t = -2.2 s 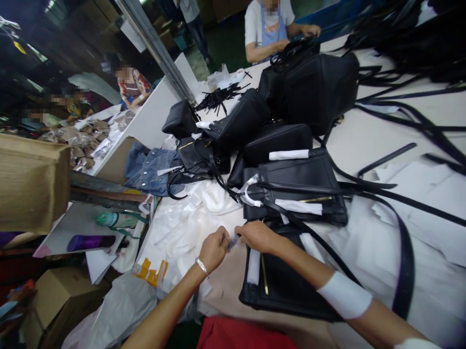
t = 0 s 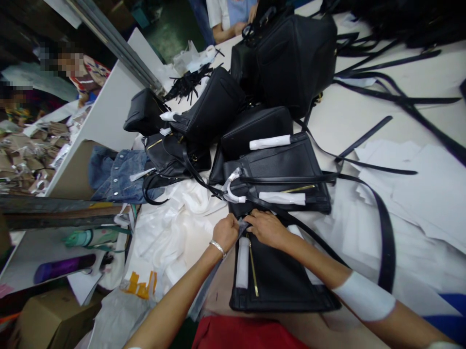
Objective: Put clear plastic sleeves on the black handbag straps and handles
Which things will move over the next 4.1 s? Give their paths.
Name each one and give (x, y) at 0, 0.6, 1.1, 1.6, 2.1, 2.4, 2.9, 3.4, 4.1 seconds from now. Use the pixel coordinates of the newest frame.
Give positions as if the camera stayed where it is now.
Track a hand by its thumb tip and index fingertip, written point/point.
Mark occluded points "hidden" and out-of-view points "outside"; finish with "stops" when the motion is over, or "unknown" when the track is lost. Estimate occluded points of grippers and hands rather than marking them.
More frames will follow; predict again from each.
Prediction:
clear plastic sleeve: (242, 226) (245, 222) (245, 219) (248, 217) (219, 262) (214, 268) (208, 285) (184, 301) outside
left hand: (235, 224)/(237, 226) (239, 221)/(240, 222) (239, 220)/(240, 221) (245, 215)/(244, 215) (245, 221)/(244, 221) (209, 272)/(211, 278) (202, 303)/(210, 298) (198, 259)/(195, 261) (158, 305)/(173, 289)
right hand: (249, 230)/(246, 224) (256, 223)/(252, 221) (258, 221)/(248, 215) (257, 218)/(252, 218) (248, 223)/(247, 219) (245, 225)/(244, 221) (243, 227)/(243, 221) (189, 319)/(198, 285) (143, 337)/(159, 319)

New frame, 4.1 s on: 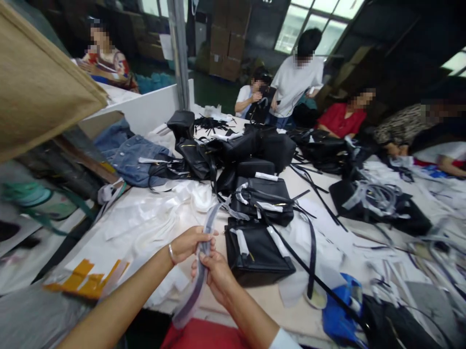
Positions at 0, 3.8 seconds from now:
left hand: (212, 234)/(216, 232) (269, 209)/(270, 211)
right hand: (199, 253)/(198, 254) (363, 208)/(356, 206)

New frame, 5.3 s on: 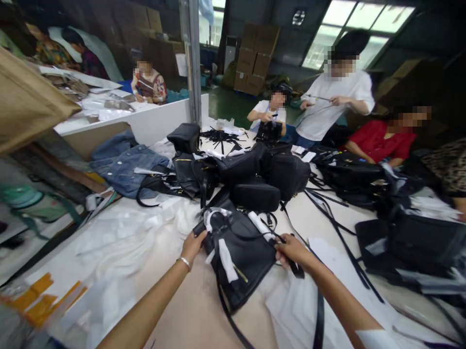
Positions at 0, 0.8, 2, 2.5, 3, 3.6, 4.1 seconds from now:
black handbag with long straps: (240, 250) (217, 277) (207, 310) (210, 305) (212, 301) (220, 291) (216, 292)
left hand: (207, 234)/(205, 234) (199, 258)/(199, 258) (117, 313)/(143, 294) unknown
right hand: (273, 250)/(270, 244) (242, 294)/(249, 304) outside outside outside/(302, 335) (185, 299)/(188, 291) (135, 319)/(144, 306)

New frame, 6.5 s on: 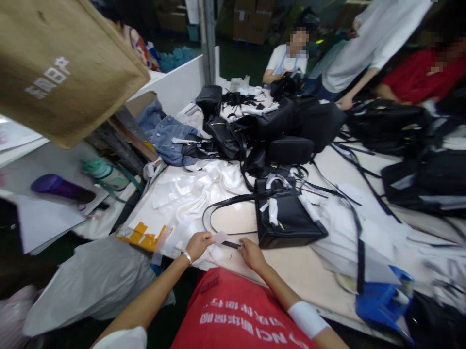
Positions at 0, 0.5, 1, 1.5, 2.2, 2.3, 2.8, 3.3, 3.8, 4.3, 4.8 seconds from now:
clear plastic sleeve: (217, 238) (227, 240) (228, 237) (211, 231) (203, 240) (202, 241) (208, 238) (205, 245) (200, 243) stops
left hand: (214, 241)/(211, 248) (228, 245)/(219, 249) (231, 239)/(223, 240) (211, 231)/(209, 234) (203, 231)/(205, 237) (205, 233)/(205, 239) (206, 234)/(207, 232) (206, 242)/(203, 242) (204, 238)/(201, 239) (204, 237)/(201, 239) (204, 234)/(200, 240)
right hand: (237, 251)/(233, 246) (347, 288)/(348, 285) (345, 290)/(339, 287) (308, 262)/(306, 269) (211, 237)/(212, 241) (210, 238)/(211, 241) (220, 231)/(217, 238) (210, 242)/(212, 249) (232, 246)/(232, 246) (224, 225)/(227, 228) (223, 224)/(225, 229)

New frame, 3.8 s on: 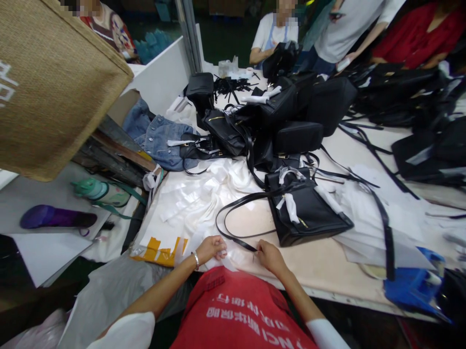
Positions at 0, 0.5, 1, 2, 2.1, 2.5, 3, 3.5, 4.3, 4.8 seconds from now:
clear plastic sleeve: (224, 252) (227, 250) (227, 250) (228, 245) (228, 246) (228, 241) (228, 233) (235, 224) (211, 227) (208, 227)
clear plastic sleeve: hidden hidden hidden hidden hidden hidden hidden hidden (226, 258) (233, 249)
left hand: (228, 247)/(224, 248) (228, 246)/(225, 247) (228, 244)/(225, 249) (232, 243)/(229, 245) (231, 244)/(228, 245) (231, 236)/(229, 238) (228, 228)/(226, 230) (238, 220)/(236, 223) (231, 219)/(231, 221) (232, 226)/(233, 226)
right hand: (257, 250)/(258, 251) (250, 233)/(253, 235) (248, 233)/(251, 236) (236, 236)/(239, 240) (236, 234)/(238, 237) (242, 227)/(243, 230) (242, 221)/(244, 221) (249, 216)/(245, 214) (244, 275)/(232, 262) (244, 249)/(246, 254)

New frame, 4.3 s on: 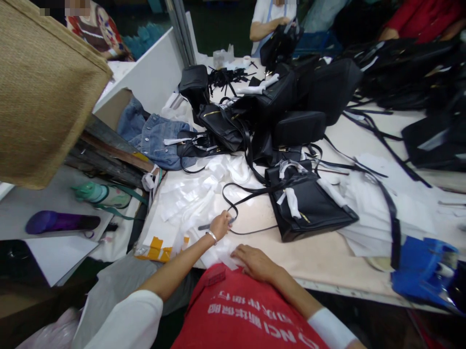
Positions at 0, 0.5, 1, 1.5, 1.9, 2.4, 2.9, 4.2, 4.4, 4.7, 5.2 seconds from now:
clear plastic sleeve: (227, 256) (234, 247) (244, 241) (239, 241) (239, 245) (241, 248) (235, 245) (231, 246) (234, 244) (236, 247) (237, 246)
left hand: (231, 217)/(231, 219) (232, 225)/(233, 224) (242, 239)/(243, 239) (219, 262)/(227, 263) (244, 248)/(243, 241) (244, 246)/(240, 248) (237, 241)/(235, 244) (231, 242)/(230, 245) (232, 242)/(231, 244) (238, 242)/(233, 242) (239, 240)/(235, 241)
right hand: (245, 273)/(233, 260) (244, 247)/(247, 252) (251, 243)/(254, 249) (254, 240)/(255, 245) (246, 244)/(246, 252) (246, 245)/(246, 248) (261, 240)/(256, 235) (249, 231)/(250, 230) (249, 231)/(250, 230) (246, 235)/(245, 234) (249, 229)/(249, 229)

